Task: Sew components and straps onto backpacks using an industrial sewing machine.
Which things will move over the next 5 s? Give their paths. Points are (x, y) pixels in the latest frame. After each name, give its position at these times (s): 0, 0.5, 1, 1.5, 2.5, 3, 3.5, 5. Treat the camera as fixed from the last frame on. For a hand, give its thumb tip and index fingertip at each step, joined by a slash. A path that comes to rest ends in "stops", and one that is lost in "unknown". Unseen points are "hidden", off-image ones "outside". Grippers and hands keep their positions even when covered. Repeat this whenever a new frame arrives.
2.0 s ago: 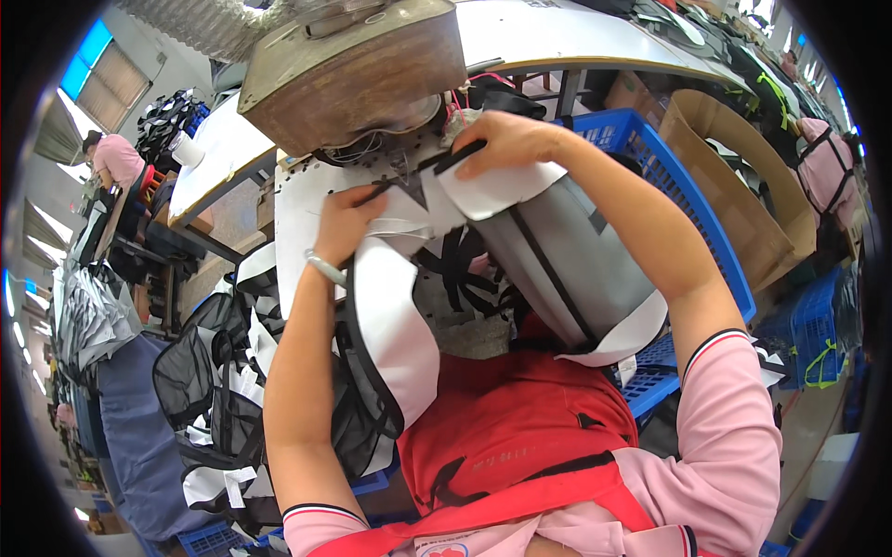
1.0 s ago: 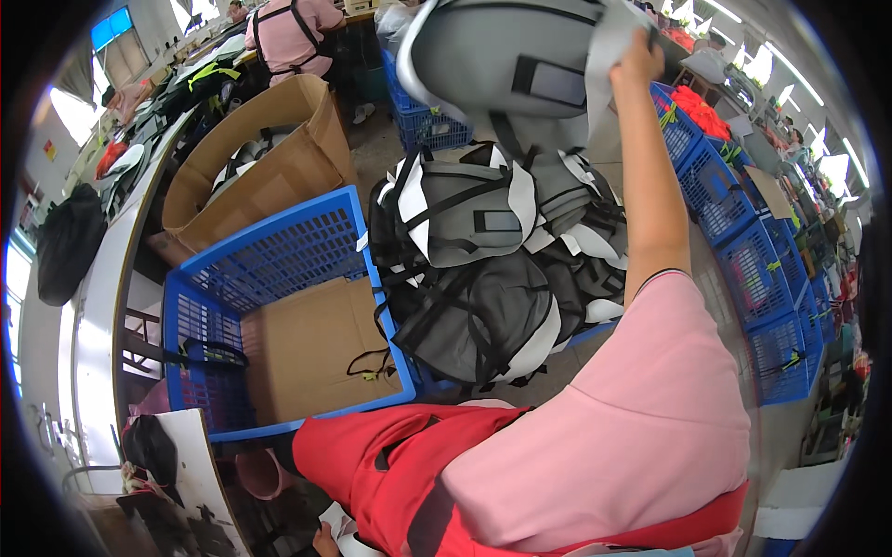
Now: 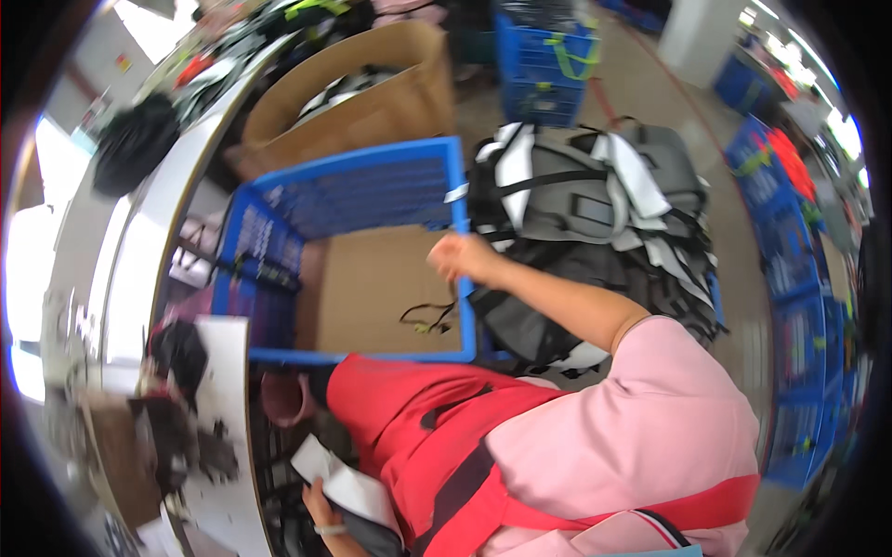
gray backpack panel with white edges: (355, 504) (355, 496) (318, 415) (302, 467) (253, 414) (247, 408) (280, 430) (261, 409)
gray backpack panel with white edges: hidden hidden hidden hidden (265, 513) (270, 510) outside outside
left hand: (319, 478)/(315, 470) (314, 522)/(306, 515) (350, 519)/(347, 513) (296, 504)/(283, 494) (207, 471)/(211, 466) (201, 467)/(205, 460) (286, 494)/(279, 485) (309, 493)/(311, 476)
right hand: (435, 256)/(432, 257) (359, 460)/(355, 456) (281, 307)/(275, 302) (303, 489)/(290, 484) (207, 453)/(214, 443) (199, 446)/(203, 437) (305, 463)/(291, 475) (285, 472)/(274, 473)

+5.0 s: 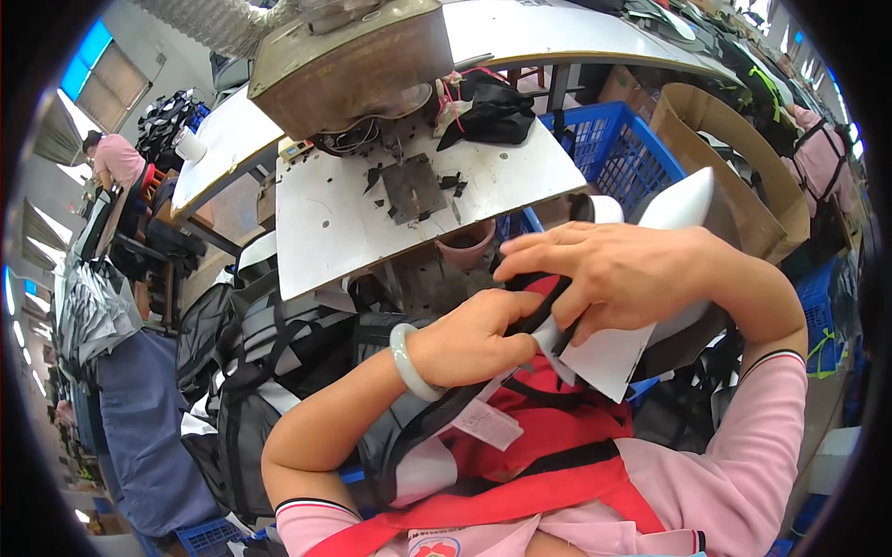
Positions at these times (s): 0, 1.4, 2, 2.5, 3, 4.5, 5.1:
gray backpack panel with white edges: (669, 292) (549, 213) (539, 227) (757, 278) (695, 428) (666, 388) (666, 388)
gray backpack panel with white edges: (411, 411) (359, 319) (359, 322) (425, 377) (423, 377) (448, 365) (537, 322)
left hand: (528, 349)/(541, 340) (394, 187)/(395, 190) (380, 186)/(382, 184) (448, 318)/(448, 313) (471, 325)/(468, 326) (449, 308)/(452, 296) (390, 350)/(394, 344)
right hand: (574, 325)/(559, 309) (448, 186)/(441, 178) (446, 173)/(440, 162) (707, 218)/(710, 197) (753, 451)/(751, 462) (512, 349)/(510, 308) (657, 267)/(641, 217)

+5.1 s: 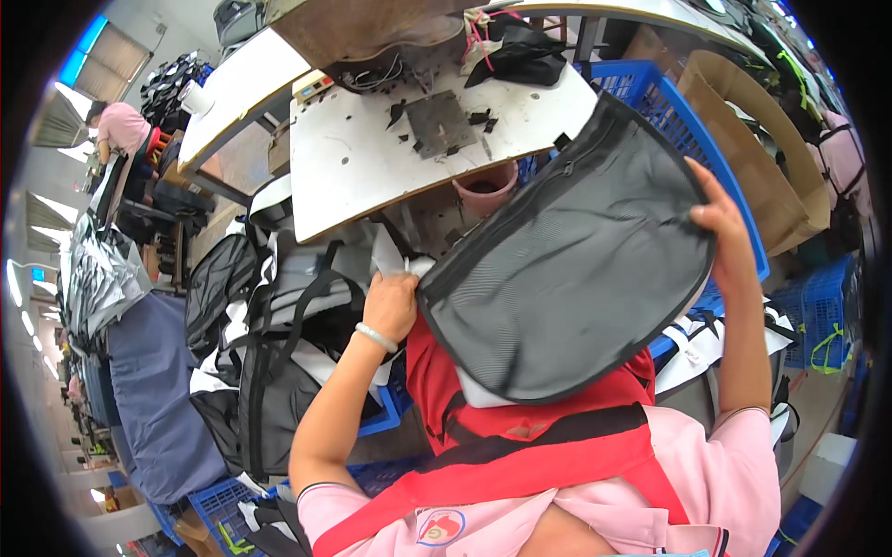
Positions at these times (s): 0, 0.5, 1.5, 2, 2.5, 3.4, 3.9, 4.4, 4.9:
gray backpack panel with white edges: (571, 265) (603, 271) (536, 150) (520, 135) (563, 205) (541, 274) (560, 269) (599, 237) (571, 172)
gray backpack panel with white edges: hidden (442, 356) (426, 238) (426, 219) (469, 265) (373, 353) (396, 298) (412, 327) (401, 267)
left hand: (411, 293)/(416, 286) (544, 292)/(518, 310) (417, 126)/(417, 128) (403, 110)/(401, 107) (481, 117)/(484, 117) (437, 373)/(439, 365) (507, 311)/(486, 301) (464, 262)/(466, 246) (434, 145)/(436, 147)
right hand: (697, 218)/(680, 167) (538, 288)/(509, 253) (460, 119)/(459, 117) (463, 89)/(463, 88) (553, 260)/(539, 254) (638, 210)/(632, 200) (651, 296)/(641, 278) (572, 241)/(564, 232) (535, 135)/(527, 128)

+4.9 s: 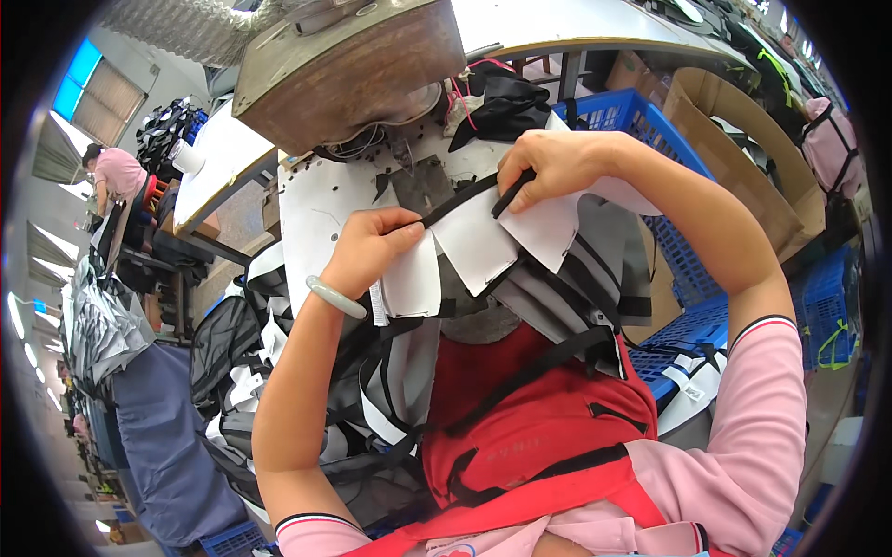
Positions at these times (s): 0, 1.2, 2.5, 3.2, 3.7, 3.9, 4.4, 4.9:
gray backpack panel with white edges: (557, 265) (642, 242) (776, 412) hidden hidden hidden hidden hidden
gray backpack panel with white edges: (397, 348) (357, 344) (458, 359) (506, 344) (487, 336) (480, 322) (470, 321) (427, 428)
left hand: (419, 229)/(422, 227) (341, 214)/(346, 214) (527, 297)/(528, 290) (382, 429)/(379, 426) (429, 404)/(421, 401) (429, 393)/(422, 387) (418, 392)/(408, 389) (601, 456)/(584, 432)
right hand: (521, 211)/(513, 200) (587, 166)/(579, 149) (652, 321)/(654, 299) (579, 317)/(570, 318) (581, 287)/(568, 286) (563, 260)/(551, 263) (589, 261)/(587, 257) (526, 460)/(534, 406)

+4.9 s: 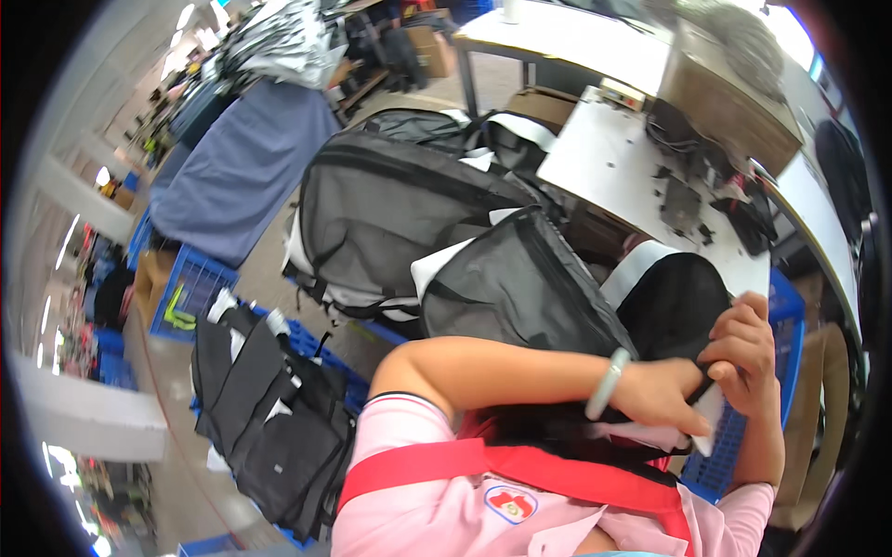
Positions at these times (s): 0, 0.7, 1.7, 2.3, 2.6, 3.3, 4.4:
gray backpack panel with white edges: (669, 306) (707, 335) (707, 306) (713, 297) (733, 370) (770, 380) (793, 430)
gray backpack panel with white edges: (519, 292) (605, 306) (627, 247) (625, 230) (658, 304) (666, 365) (687, 394)
left hand: (696, 437)/(681, 422) (673, 264)/(680, 257) (681, 205)/(678, 201) (674, 180)/(672, 180) (698, 250)/(694, 247) (582, 313)/(595, 299) (632, 342)/(617, 324)
right hand: (698, 380)/(710, 358) (712, 282)/(709, 273) (713, 223)/(710, 222) (738, 205)/(736, 207) (720, 330)/(705, 286) (772, 407)/(774, 402) (761, 482)/(770, 464)

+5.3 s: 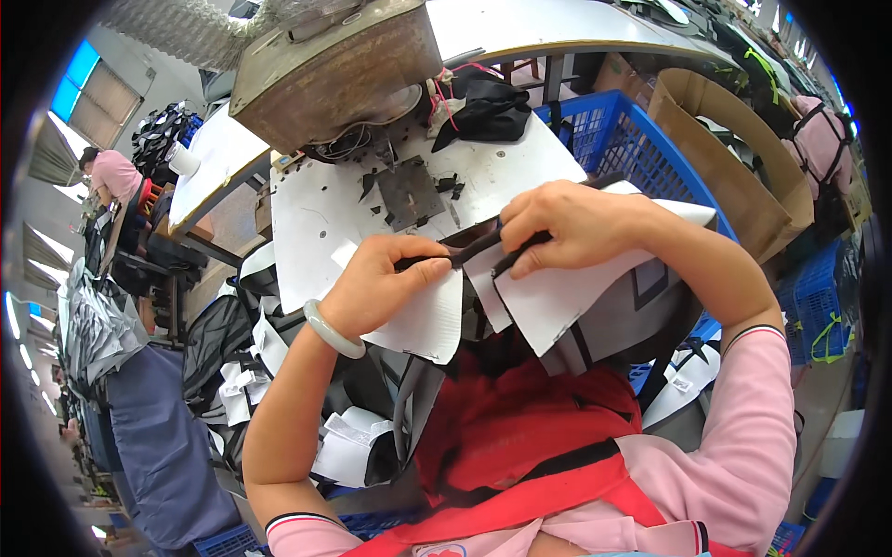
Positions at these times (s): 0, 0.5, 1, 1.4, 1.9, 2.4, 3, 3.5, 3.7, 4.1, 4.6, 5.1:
gray backpack panel with white edges: (613, 292) (554, 248) (541, 227) (562, 238) (824, 439) (706, 512) (723, 504) hidden hidden hidden hidden hidden
gray backpack panel with white edges: (390, 355) (369, 330) (366, 321) (335, 343) (342, 269) (339, 294) (336, 325) (412, 370) (470, 346) (531, 287) (531, 287) hidden
left hand: (446, 270)/(444, 268) (397, 202)/(399, 202) (387, 182)/(387, 180) (308, 199)/(312, 196) (345, 228)/(342, 228) (341, 225)/(337, 225) (371, 240)/(371, 244) (482, 299)/(480, 301) (395, 397)/(401, 391) (438, 485)/(444, 486) (447, 480)/(452, 478) (451, 485)/(456, 483)
right hand: (526, 279)/(519, 259) (452, 204)/(453, 191) (432, 178)/(435, 171) (501, 152)/(507, 146) unknown

